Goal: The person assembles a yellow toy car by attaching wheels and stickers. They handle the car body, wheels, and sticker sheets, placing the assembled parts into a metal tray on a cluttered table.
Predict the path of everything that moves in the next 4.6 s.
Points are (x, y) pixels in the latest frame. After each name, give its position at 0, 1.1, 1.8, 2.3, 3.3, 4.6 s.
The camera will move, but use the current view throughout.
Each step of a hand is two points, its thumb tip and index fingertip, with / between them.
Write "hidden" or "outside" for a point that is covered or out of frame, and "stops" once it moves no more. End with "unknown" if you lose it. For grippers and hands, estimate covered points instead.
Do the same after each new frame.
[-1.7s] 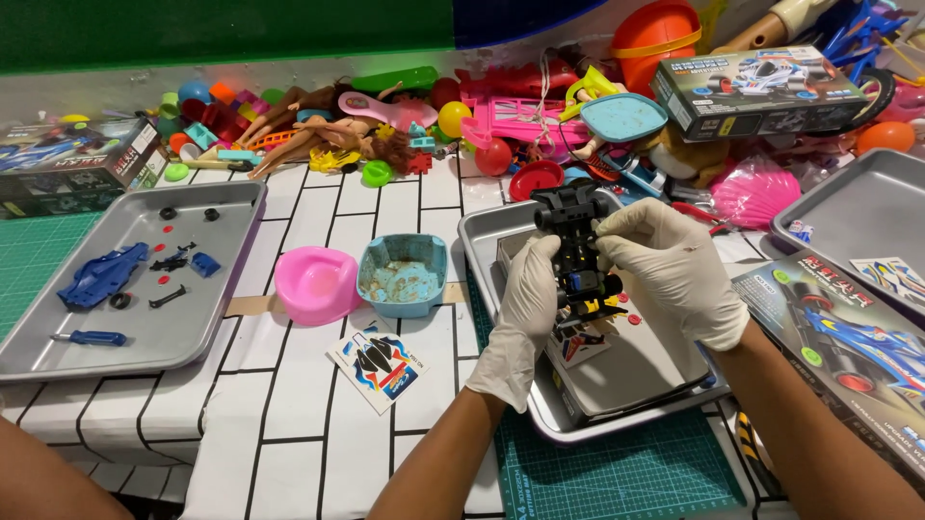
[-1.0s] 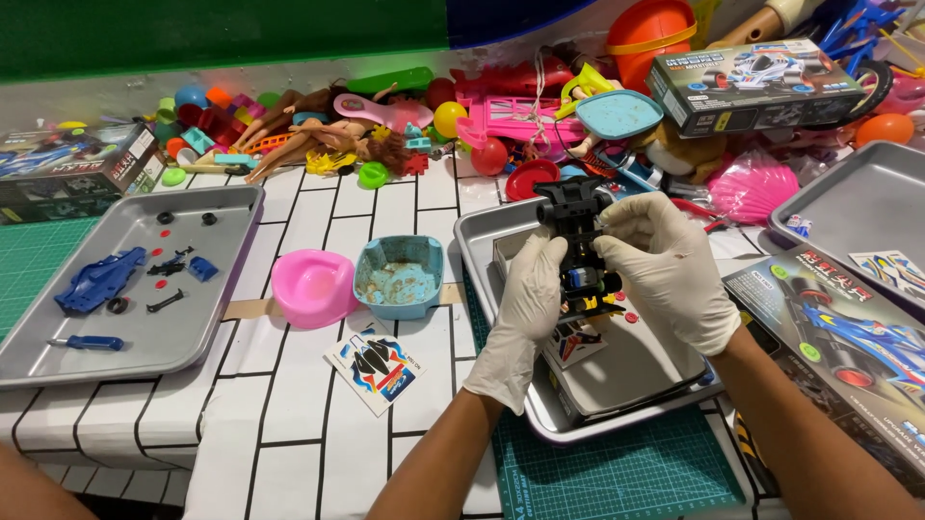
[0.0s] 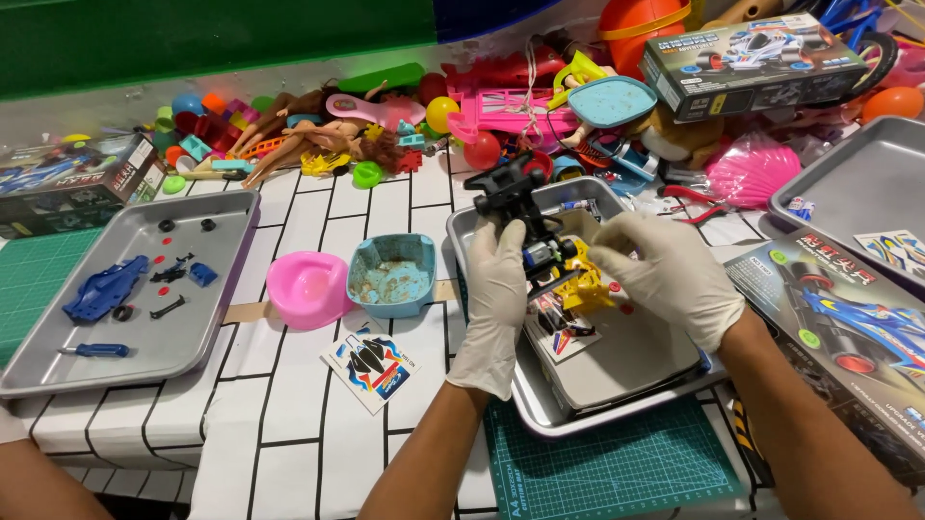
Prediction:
black toy car chassis: (523, 220) (498, 225) (514, 227) (527, 237) (534, 250) (509, 224)
yellow toy car body: (584, 283) (577, 278) (623, 178) (547, 228) (542, 234) (519, 206)
left hand: (527, 220)/(511, 205) (508, 227)/(497, 218) (520, 210)/(547, 223) (522, 213)/(544, 202) (549, 227)/(542, 218) (512, 197)/(484, 194)
right hand: (591, 258)/(594, 240) (576, 292)/(562, 265) (641, 214)/(644, 191) (578, 274)/(559, 253) (564, 279)/(549, 244) (594, 245)/(598, 233)

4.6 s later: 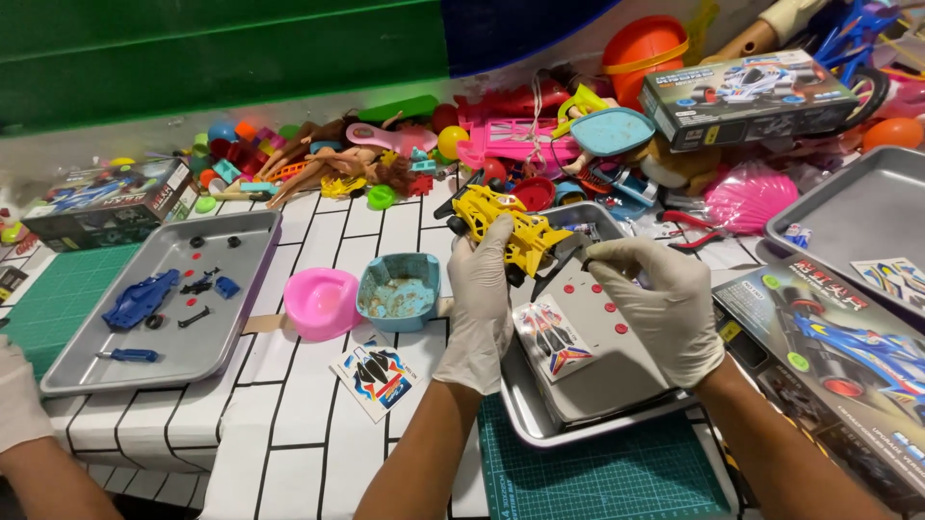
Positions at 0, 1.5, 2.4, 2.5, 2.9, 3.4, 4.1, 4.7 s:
black toy car chassis: (506, 246) (543, 247) (535, 246) (529, 240) (540, 240) (472, 220) (473, 216) (485, 216)
yellow toy car body: (509, 230) (550, 233) (540, 231) (534, 228) (547, 229) (474, 210) (476, 208) (489, 207)
sticker sheet with red and black decals: (551, 338) (551, 338) (551, 338) (551, 338) (551, 338) (548, 336) (562, 320) (562, 320)
left hand: (508, 221)/(484, 217) (556, 224)/(541, 226) (548, 219)/(527, 218) (545, 222)/(523, 219) (574, 235)/(546, 220) (493, 214)/(467, 212) (496, 214)/(469, 209) (507, 213)/(476, 203)
right hand: (582, 267)/(585, 255) (602, 255)/(602, 262) (580, 268)/(600, 253) (606, 250)/(625, 246) (576, 271)/(581, 244) (563, 385)/(545, 335) (591, 297)/(585, 287) (616, 310)/(617, 305)

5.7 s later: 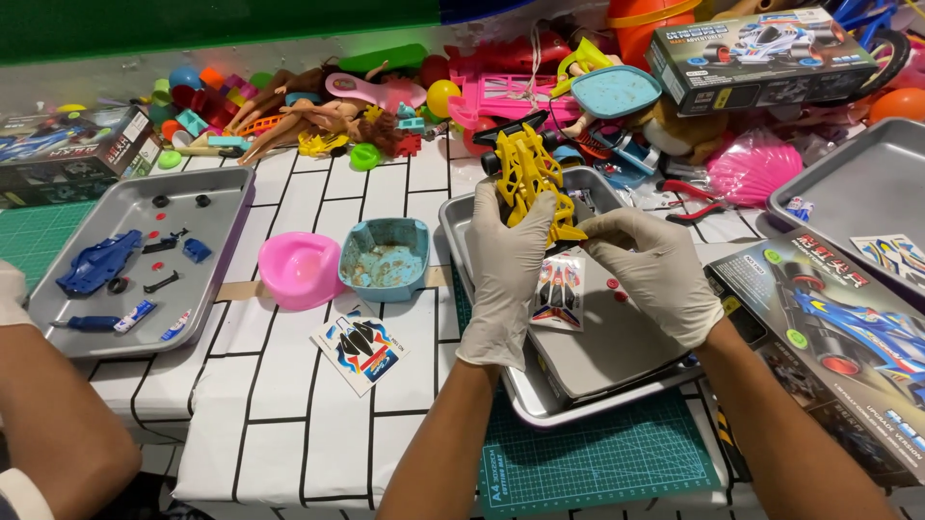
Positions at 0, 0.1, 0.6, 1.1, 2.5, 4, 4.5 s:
black toy car chassis: (532, 191) (533, 192) (535, 194) (503, 188) (529, 194) stops
yellow toy car body: (535, 181) (534, 182) (536, 181) (507, 178) (533, 182) stops
small red roller wheel: hidden hidden (587, 249) (572, 222) (602, 199) hidden hidden
left hand: (554, 189)/(525, 175) (554, 187)/(524, 172) (557, 189)/(524, 171) (532, 181)/(499, 176) (559, 190)/(527, 188) (555, 192)/(526, 190) (548, 188)/(517, 188)
right hand: (584, 244)/(574, 228) (583, 240)/(574, 224) (582, 245)/(577, 229) (611, 230)/(601, 218) (557, 259)/(558, 242) (570, 248)/(576, 230) (570, 250)/(567, 230)

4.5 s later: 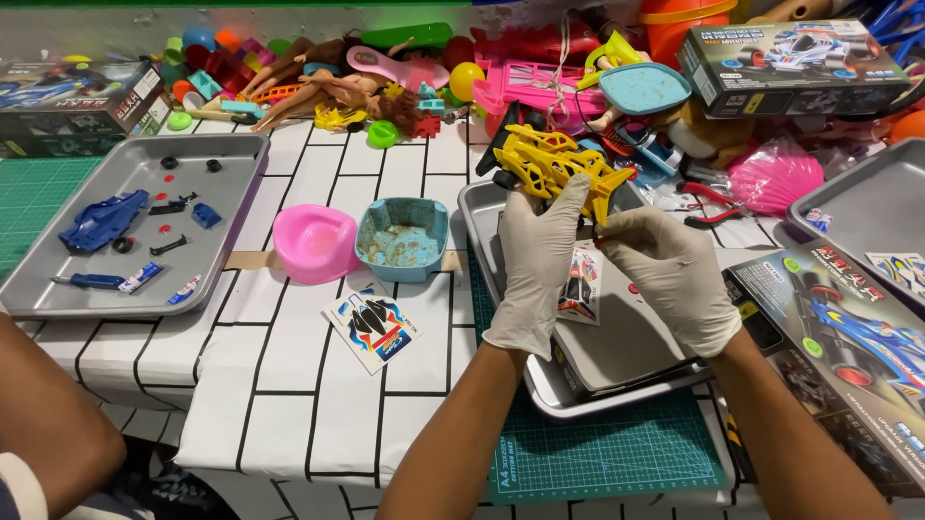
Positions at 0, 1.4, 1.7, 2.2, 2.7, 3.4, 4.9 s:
black toy car chassis: (556, 176) (564, 177) (559, 177) (548, 179) (581, 214) (591, 272) (531, 221)
yellow toy car body: (561, 166) (571, 167) (565, 166) (550, 169) (584, 201) (596, 262) (532, 205)
small red roller wheel: hidden hidden hidden (620, 188) (639, 256) (614, 345) (588, 261)
small red roller wheel: (598, 241) (607, 242) (603, 241) (581, 246) (563, 277) (537, 324) (512, 281)
small red roller wheel: hidden hidden hidden hidden hidden (647, 213) (544, 167)
left hand: (582, 177)/(545, 176) (594, 181)/(557, 177) (590, 179)/(555, 178) (575, 171)/(546, 171) (600, 202)/(584, 199) (611, 281)/(608, 267) (542, 208)/(530, 192)
right hand: (596, 242)/(596, 222) (604, 240)/(611, 225) (614, 239)/(609, 219) (636, 285)/(629, 285) (648, 229)/(654, 212) (636, 210)/(642, 189) (574, 258)/(573, 246)

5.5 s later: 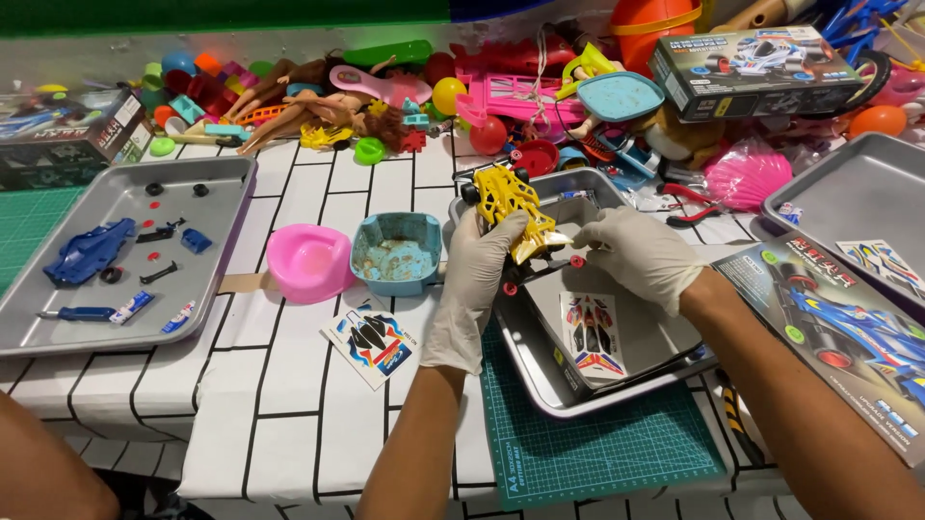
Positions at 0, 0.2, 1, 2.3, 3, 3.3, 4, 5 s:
black toy car chassis: (516, 222) (522, 225) (587, 328) (588, 329) (514, 227) (522, 226) (521, 229) (506, 225)
yellow toy car body: (516, 209) (522, 215) (594, 320) (595, 321) (514, 213) (522, 216) (521, 217) (509, 215)
small red roller wheel: (577, 261) (580, 272) (593, 416) (599, 413) (576, 258) (579, 267) (580, 263) (573, 245)
small red roller wheel: (510, 287) (510, 295) (514, 359) (522, 364) (509, 289) (511, 291) (515, 292) (522, 290)
small red roller wheel: hidden hidden (658, 290) hidden (519, 155) (527, 156) (520, 155) (493, 154)
small red roller wheel: hidden hidden (593, 236) (587, 246) (459, 179) (465, 178) (459, 181) (441, 191)
left hand: (530, 212)/(512, 199) (538, 215)/(522, 205) (609, 316)/(606, 258) (613, 316)/(611, 262) (519, 210)/(502, 205) (530, 212)/(513, 208) (527, 213)/(506, 205) (525, 221)/(496, 215)
right hand: (588, 259)/(584, 249) (587, 268)/(582, 249) (592, 234)/(587, 220) (590, 246)/(575, 230) (590, 304)/(596, 299) (604, 255)/(603, 249) (580, 248)/(572, 231) (590, 241)/(584, 229)

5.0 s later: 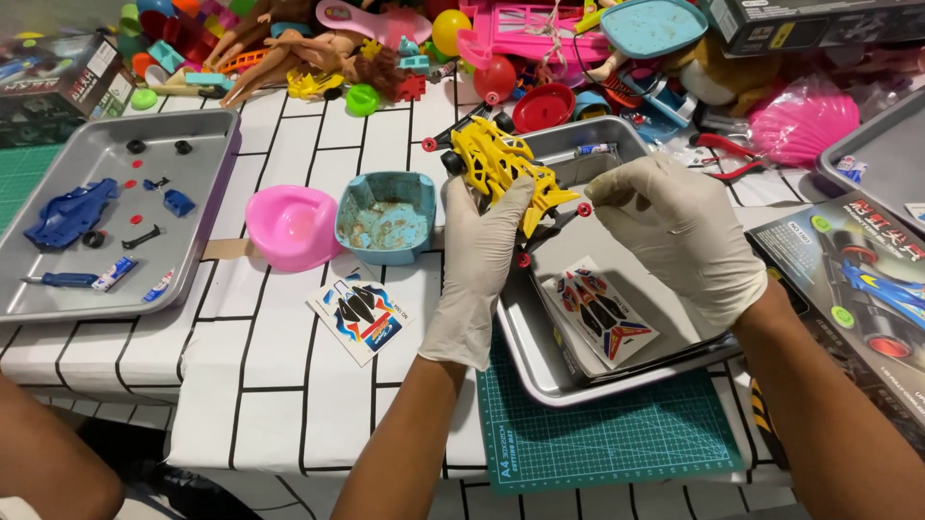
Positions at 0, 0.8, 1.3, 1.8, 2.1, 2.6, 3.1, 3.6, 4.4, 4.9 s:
small red roller wheel: (491, 98) (503, 96) (501, 98) (499, 96) (495, 97) (495, 98) (494, 99) (492, 98) (500, 97) (471, 95)
right hand: (604, 204)/(598, 191) (598, 216)/(594, 190) (600, 212)/(584, 192) (597, 213)/(587, 199) (594, 211)/(587, 206) (595, 211)/(590, 203) (600, 206)/(590, 202) (601, 212)/(596, 195) (592, 213)/(584, 176) (611, 219)/(616, 215)

